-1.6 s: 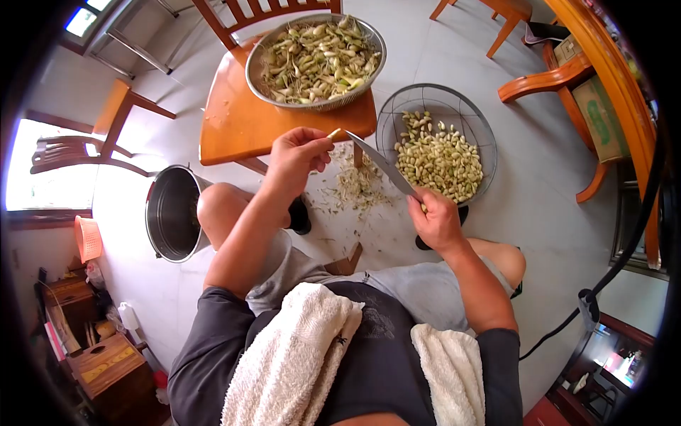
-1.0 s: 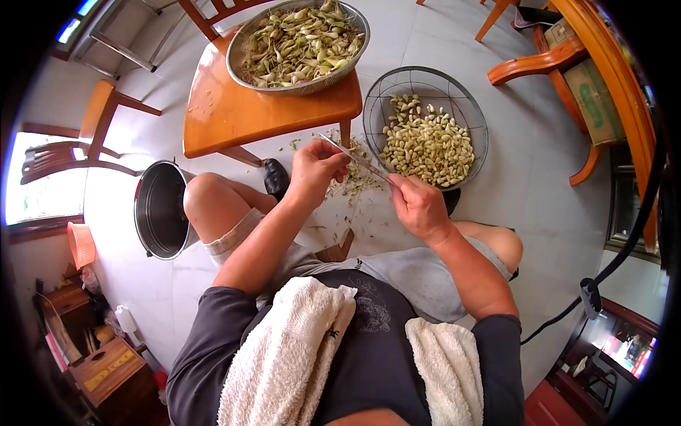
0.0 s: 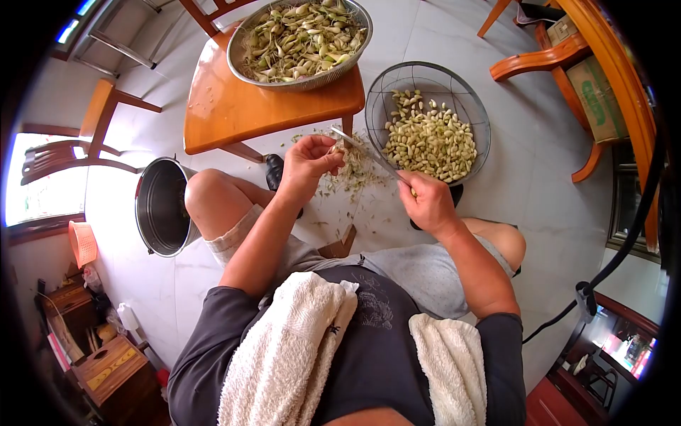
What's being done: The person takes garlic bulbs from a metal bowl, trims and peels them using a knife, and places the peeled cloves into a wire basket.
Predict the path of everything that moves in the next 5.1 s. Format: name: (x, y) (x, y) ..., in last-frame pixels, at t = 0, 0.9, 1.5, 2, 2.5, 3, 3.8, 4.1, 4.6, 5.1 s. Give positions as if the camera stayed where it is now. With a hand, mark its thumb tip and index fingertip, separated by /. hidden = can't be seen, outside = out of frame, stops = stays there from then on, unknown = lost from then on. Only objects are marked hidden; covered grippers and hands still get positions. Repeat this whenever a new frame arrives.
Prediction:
steel kitchen knife: (377, 159) (366, 176) (382, 178) (379, 207) (377, 204) (376, 204) (375, 161) (362, 161) (377, 174) (373, 156)
small garlic bulb: (336, 151) (338, 177) (348, 169) (422, 98) hidden hidden hidden hidden hidden hidden
small garlic bulb: hidden hidden hidden hidden hidden hidden (288, 98) (333, 154) stops
left hand: (337, 153)/(334, 148) (340, 169)/(343, 166) (346, 171)/(345, 170) (423, 108)/(410, 126) (284, 52)/(269, 53) (278, 49)/(271, 51) (288, 103)/(286, 104) (335, 159)/(330, 158) (338, 158)/(337, 155) (327, 151)/(328, 151)
right hand: (404, 183)/(402, 176) (402, 193)/(395, 176) (404, 194)/(402, 187) (399, 216)/(401, 215) (399, 216)/(400, 214) (399, 215)/(400, 214) (400, 186)/(399, 179) (394, 184)/(390, 174) (402, 194)/(403, 194) (395, 183)/(395, 180)

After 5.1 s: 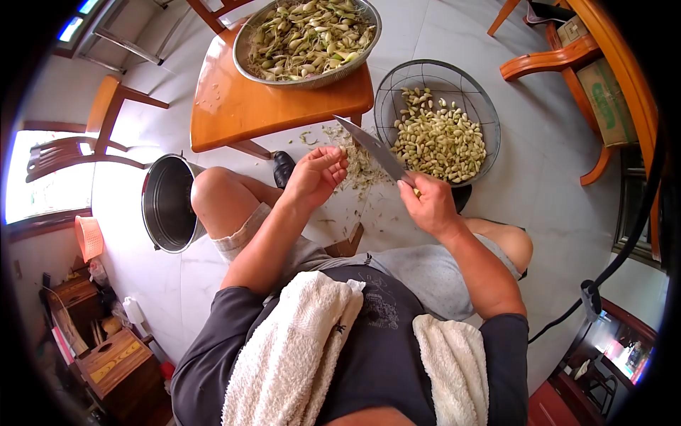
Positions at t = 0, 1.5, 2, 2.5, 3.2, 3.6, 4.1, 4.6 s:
steel kitchen knife: (382, 157) (387, 202) (389, 208) (384, 209) (380, 162) (366, 164) (389, 179) (381, 156)
small garlic bulb: (342, 153) (372, 150) hidden hidden hidden hidden hidden hidden
small garlic bulb: hidden hidden hidden hidden (306, 119) (345, 160) (347, 167) (331, 154)
left hand: (335, 150)/(336, 151) (370, 151)/(370, 152) (317, 39)/(315, 38) (295, 44)/(294, 42) (304, 126)/(307, 125) (342, 162)/(347, 165) (341, 164)/(348, 164) (330, 153)/(336, 151)
right hand: (404, 184)/(403, 181) (409, 215)/(409, 214) (410, 218)/(410, 217) (410, 219)/(409, 220) (406, 188)/(403, 182) (399, 190)/(394, 179) (411, 196)/(407, 191) (402, 186)/(401, 178)

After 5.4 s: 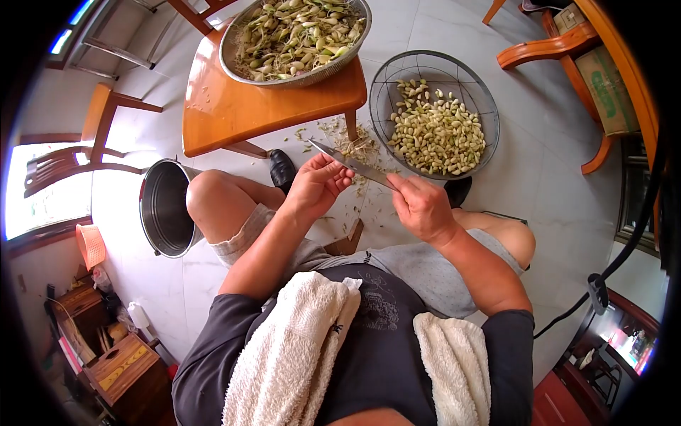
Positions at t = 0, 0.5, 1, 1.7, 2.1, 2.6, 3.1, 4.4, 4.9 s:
steel kitchen knife: (365, 170) (363, 173) (381, 196) (378, 202) (380, 195) (381, 140) (372, 151) (370, 159) (369, 165)
small garlic bulb: (343, 166) (340, 172) (363, 144) hidden hidden hidden hidden hidden hidden
small garlic bulb: hidden hidden hidden hidden (300, 50) (309, 108) (341, 143) (339, 151) (341, 162)
left hand: (337, 159)/(333, 161) (338, 166)/(339, 159) (362, 144)/(361, 143) (322, 62)/(332, 55) (300, 51)/(300, 47) (300, 112)/(310, 106) (343, 142)/(342, 141) (340, 156)/(335, 149) (342, 155)/(342, 154)
right hand: (397, 194)/(392, 176) (398, 196)/(392, 178) (403, 209)/(406, 209) (404, 213)/(405, 213) (404, 207)/(404, 207) (406, 176)/(403, 167) (403, 179)/(400, 168) (404, 183)/(399, 171) (404, 189)/(398, 171)

